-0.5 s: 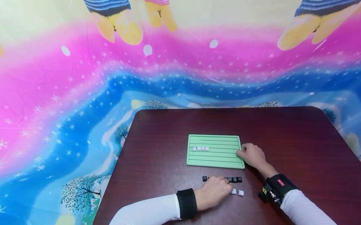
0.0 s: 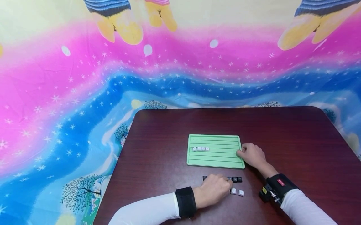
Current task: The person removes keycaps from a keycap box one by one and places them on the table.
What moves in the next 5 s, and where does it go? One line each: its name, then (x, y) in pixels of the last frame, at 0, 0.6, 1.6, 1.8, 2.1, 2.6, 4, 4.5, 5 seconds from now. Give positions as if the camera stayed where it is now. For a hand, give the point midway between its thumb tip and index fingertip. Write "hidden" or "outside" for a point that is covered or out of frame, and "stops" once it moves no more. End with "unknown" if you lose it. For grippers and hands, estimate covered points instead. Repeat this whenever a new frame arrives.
left hand: (230, 189) (232, 183) (222, 166) (221, 165) (219, 163) (218, 161) (210, 152) (209, 150) (209, 149)

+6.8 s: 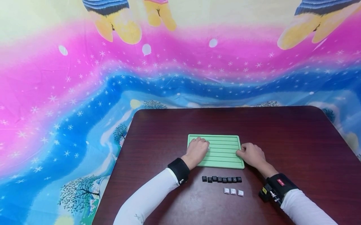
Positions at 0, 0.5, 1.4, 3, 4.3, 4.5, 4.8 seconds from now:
left hand: (210, 147) (210, 148) (211, 150) (216, 159) (220, 169) (220, 170) (221, 172)

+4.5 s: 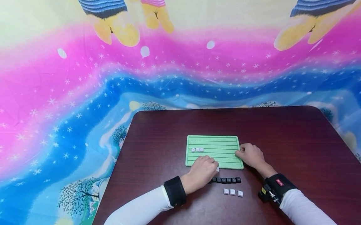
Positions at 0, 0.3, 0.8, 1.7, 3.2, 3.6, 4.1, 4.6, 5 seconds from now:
white keycap: (218, 169) (218, 171) (220, 178) (220, 187) hidden hidden (218, 191) stops
left hand: (219, 171) (220, 173) (221, 178) (220, 188) (221, 190) (222, 188) (221, 184) (220, 177) (217, 173)

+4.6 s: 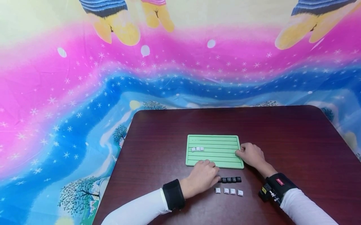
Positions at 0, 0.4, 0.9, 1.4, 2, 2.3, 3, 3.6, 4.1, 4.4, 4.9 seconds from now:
left hand: (220, 176) (217, 172) (215, 167) (214, 162) (212, 157) (209, 155) (206, 152) (203, 149) stops

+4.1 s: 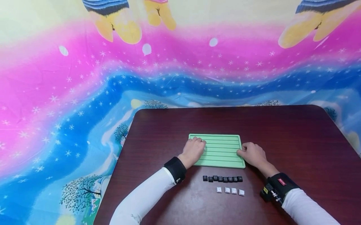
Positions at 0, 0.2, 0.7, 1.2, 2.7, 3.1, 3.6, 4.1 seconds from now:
left hand: (204, 147) (204, 147) (204, 148) (203, 147) (205, 149) (205, 152) (207, 157) (208, 159)

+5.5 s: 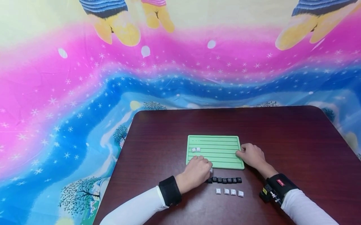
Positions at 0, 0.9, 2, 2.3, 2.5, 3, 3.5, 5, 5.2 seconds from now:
white keycap: (211, 170) (213, 180) (214, 187) (214, 189) stops
left hand: (211, 171) (211, 180) (213, 187) (213, 190) (213, 191) (213, 191) (213, 191) (217, 179) (217, 177)

